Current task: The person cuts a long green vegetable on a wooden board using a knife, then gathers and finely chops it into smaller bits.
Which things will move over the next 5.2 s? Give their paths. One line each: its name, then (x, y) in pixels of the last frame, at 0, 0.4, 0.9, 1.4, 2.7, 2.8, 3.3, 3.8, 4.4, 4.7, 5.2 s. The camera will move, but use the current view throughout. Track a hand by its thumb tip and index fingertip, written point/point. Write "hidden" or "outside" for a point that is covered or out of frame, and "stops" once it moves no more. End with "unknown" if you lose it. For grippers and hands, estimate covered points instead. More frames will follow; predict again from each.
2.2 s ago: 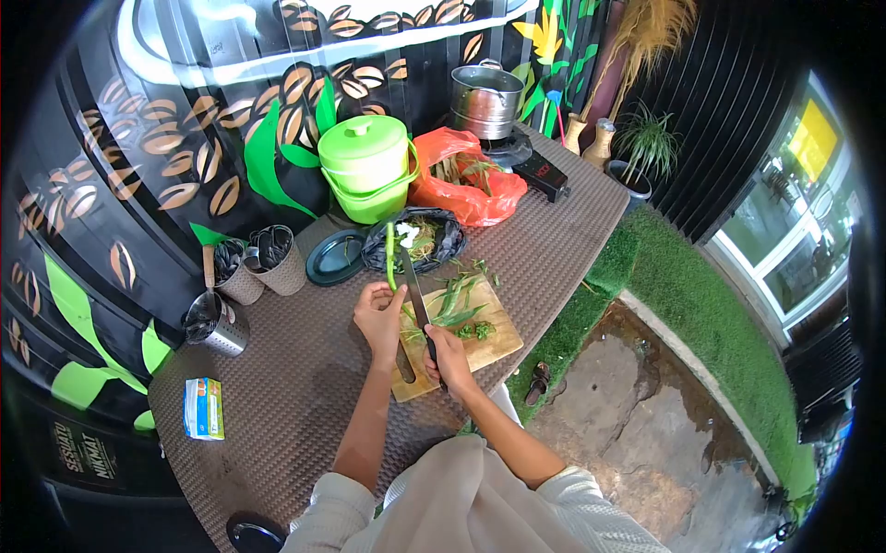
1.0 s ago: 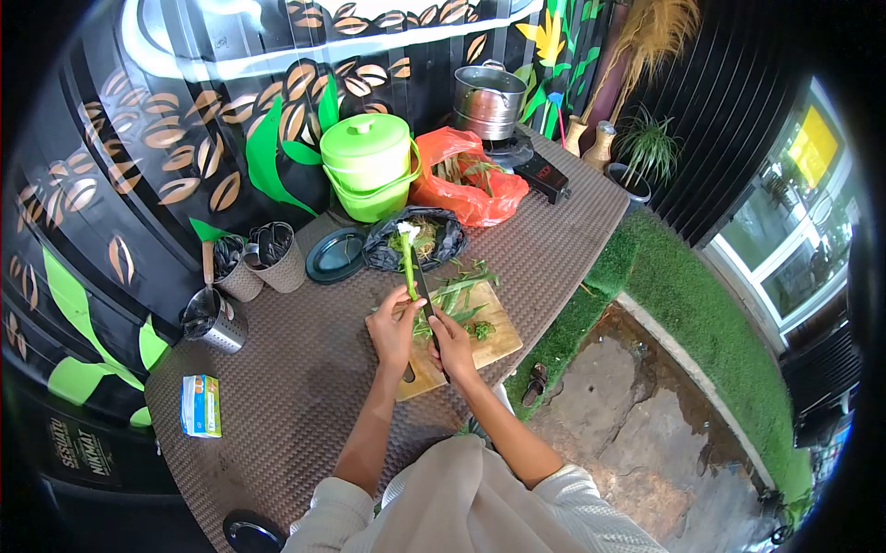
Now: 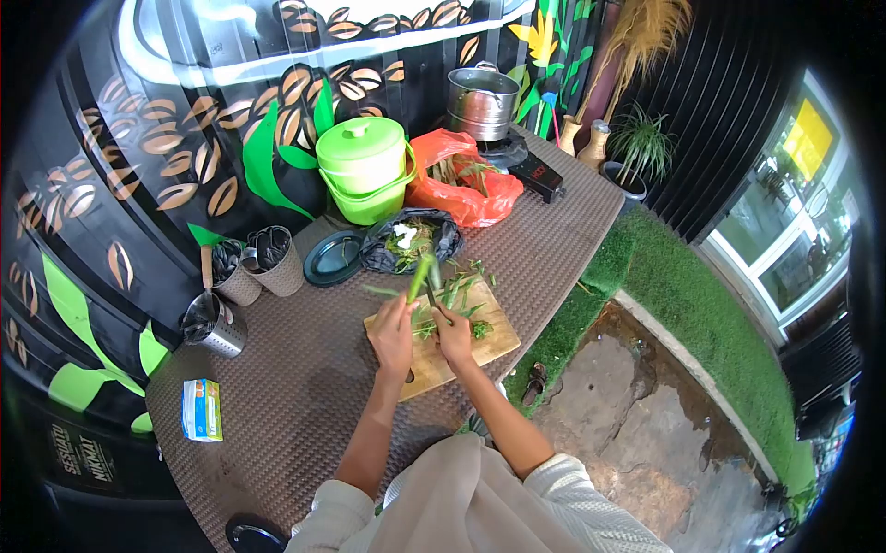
black-handled kitchen knife: (433, 300) (441, 302) (424, 303) (428, 314) (432, 311) (432, 310) (428, 309) (426, 308) (446, 314) (442, 311) (430, 300)
long green vegetable stalk: (415, 286) (374, 273) (382, 278) (404, 283) (407, 268) (405, 274) (418, 274) (424, 279) (435, 285) (368, 294) (373, 294)
left hand: (407, 302)/(407, 289) (383, 282)/(379, 267) (389, 283)/(392, 268) (406, 288)/(412, 278) (417, 298)/(413, 281) (417, 299)/(413, 283) (415, 302)/(414, 288) (411, 302)/(412, 288) (413, 304)/(411, 291) (404, 296)/(402, 286) (411, 296)/(411, 291)
right hand: (434, 306)/(433, 300) (446, 305)/(442, 323) (433, 309)/(426, 310) (435, 314)/(427, 309) (440, 318)/(435, 315) (441, 318)/(434, 316) (436, 319)/(430, 312) (434, 316)/(429, 306) (442, 314)/(449, 299) (448, 312)/(449, 328) (440, 308)/(435, 318)

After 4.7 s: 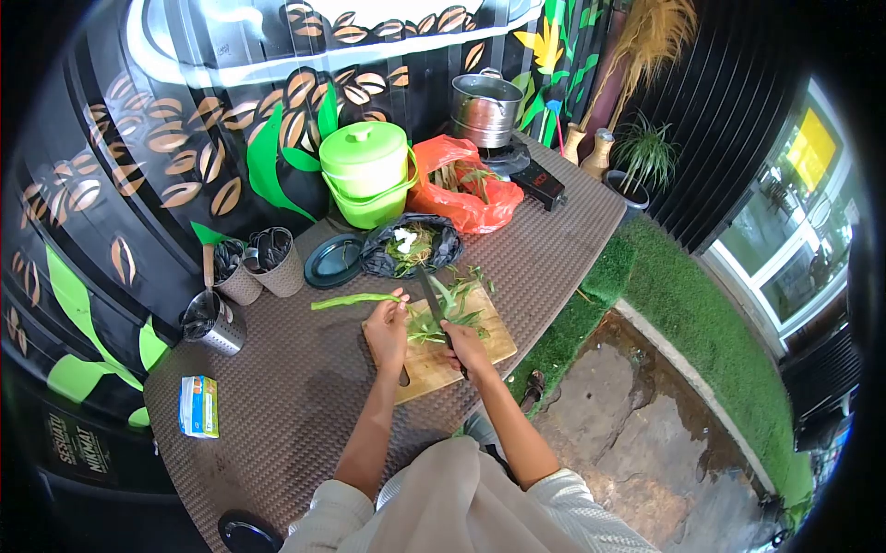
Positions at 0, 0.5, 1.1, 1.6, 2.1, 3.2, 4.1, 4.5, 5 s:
long green vegetable stalk: (365, 297) (371, 297) (377, 297) (378, 297) (379, 299) (381, 302) (393, 283) (383, 277) (374, 288)
left hand: (402, 300)/(399, 290) (408, 300)/(408, 296) (413, 303)/(415, 297) (416, 304)/(417, 297) (417, 306)/(418, 300) (407, 303)/(409, 301) (410, 301)/(408, 300) (408, 298)/(401, 301) (406, 297)/(396, 300)
right hand: (444, 317)/(445, 334) (436, 313)/(431, 323) (436, 315)/(429, 314) (439, 317)/(433, 312) (434, 321)/(427, 313) (448, 314)/(444, 328) (436, 326)/(430, 329) (436, 326)/(429, 325) (434, 328)/(428, 315)

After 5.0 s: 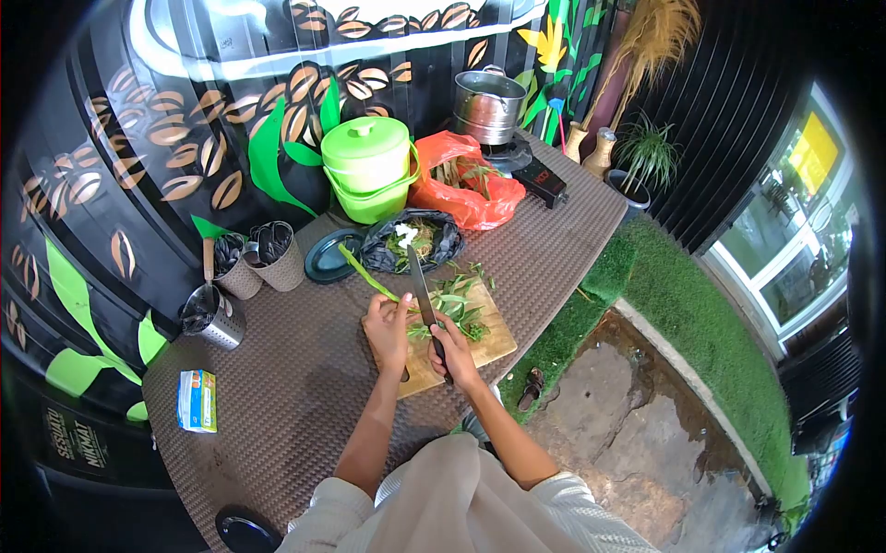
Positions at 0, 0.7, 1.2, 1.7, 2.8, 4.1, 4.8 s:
long green vegetable stalk: (375, 282) (383, 288) (358, 287) (367, 284) (372, 281) (370, 297) (384, 308)
left hand: (406, 292)/(397, 295) (415, 301)/(406, 307) (384, 293)/(382, 289) (387, 290)/(386, 282) (393, 292)/(395, 287) (393, 300)/(391, 298) (408, 309)/(408, 305)
right hand: (435, 324)/(429, 310) (423, 325)/(434, 306) (441, 310)/(437, 328) (446, 317)/(436, 313) (428, 322)/(423, 323) (437, 317)/(432, 317) (436, 324)/(436, 316)

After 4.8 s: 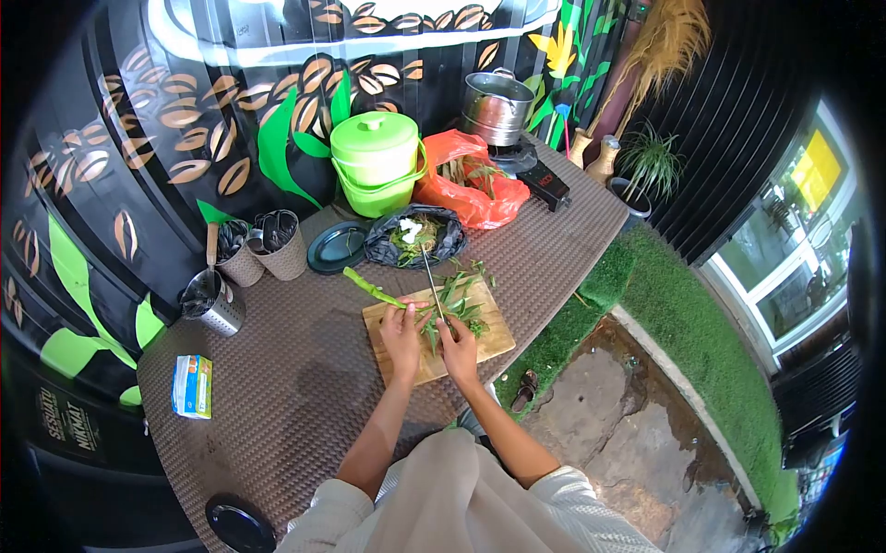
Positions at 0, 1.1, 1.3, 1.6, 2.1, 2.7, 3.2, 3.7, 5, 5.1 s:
black-handled kitchen knife: (439, 306) (453, 289) (459, 290) (466, 300) (471, 299) (484, 292) (497, 307) (492, 302) stops
long green vegetable stalk: (388, 299) (425, 300) (445, 305) (451, 312) (439, 307) (431, 299) (430, 296) (434, 290) (440, 298) (443, 298)
left hand: (411, 301)/(411, 297) (435, 338)/(435, 332) (451, 348)/(450, 341) (446, 324)/(447, 320) (441, 310)/(441, 295) (452, 304)/(461, 284) (463, 308)/(475, 294) (465, 305)/(476, 291) (462, 311)/(466, 297) (462, 311)/(467, 299)
right hand: (438, 317)/(438, 310) (442, 314)/(441, 319) (446, 320)/(447, 319) (462, 337)/(464, 334) (490, 308)/(467, 309) (503, 305)/(482, 317) (515, 319)/(497, 329) (511, 315)/(486, 310) (506, 324)/(489, 319) (506, 327)/(489, 308)

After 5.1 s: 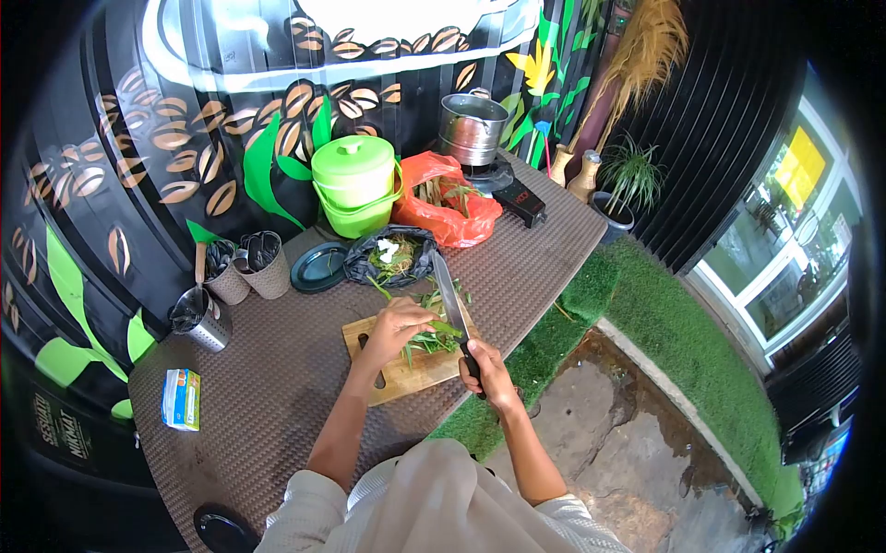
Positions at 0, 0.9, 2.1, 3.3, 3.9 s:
black-handled kitchen knife: (455, 318) (447, 322) (450, 325) (447, 330) (439, 329)
long green vegetable stalk: (411, 312) (419, 319) (427, 325) (441, 334) (436, 337)
left hand: (430, 325)/(434, 313) (429, 327)/(438, 318) (430, 325)/(434, 321) (433, 333)/(435, 329) (432, 336)/(436, 332)
right hand: (471, 338)/(456, 322) (462, 343)/(447, 326) (465, 346)/(447, 345) (460, 350)/(451, 331) (450, 353)/(443, 331)

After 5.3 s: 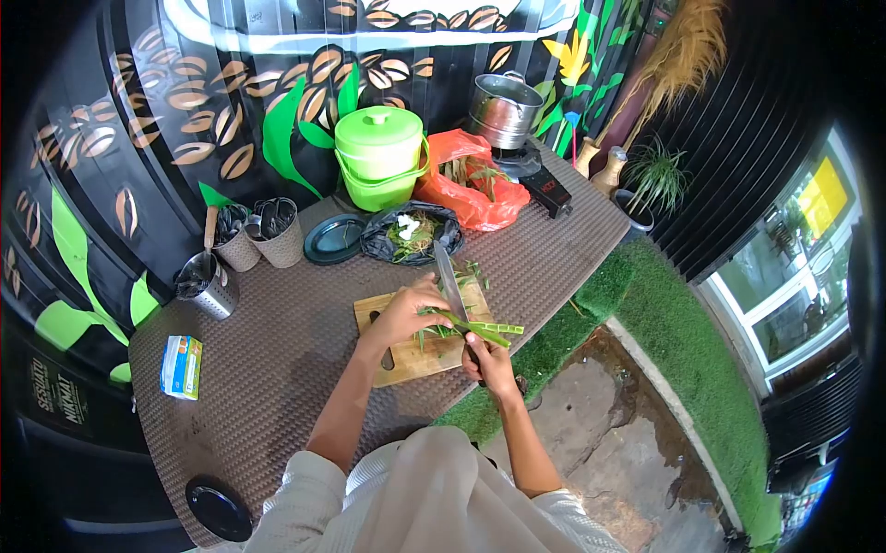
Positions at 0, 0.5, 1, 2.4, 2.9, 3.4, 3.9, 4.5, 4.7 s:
long green vegetable stalk: (468, 326) (475, 332) (478, 332) stops
left hand: (449, 317)/(453, 310) (447, 313)/(455, 310) (452, 312)/(433, 289) (443, 306)/(444, 302) (443, 306)/(449, 304) (444, 305)/(448, 299) (449, 306)/(453, 303) (439, 302)/(443, 297) (440, 309)/(447, 302)

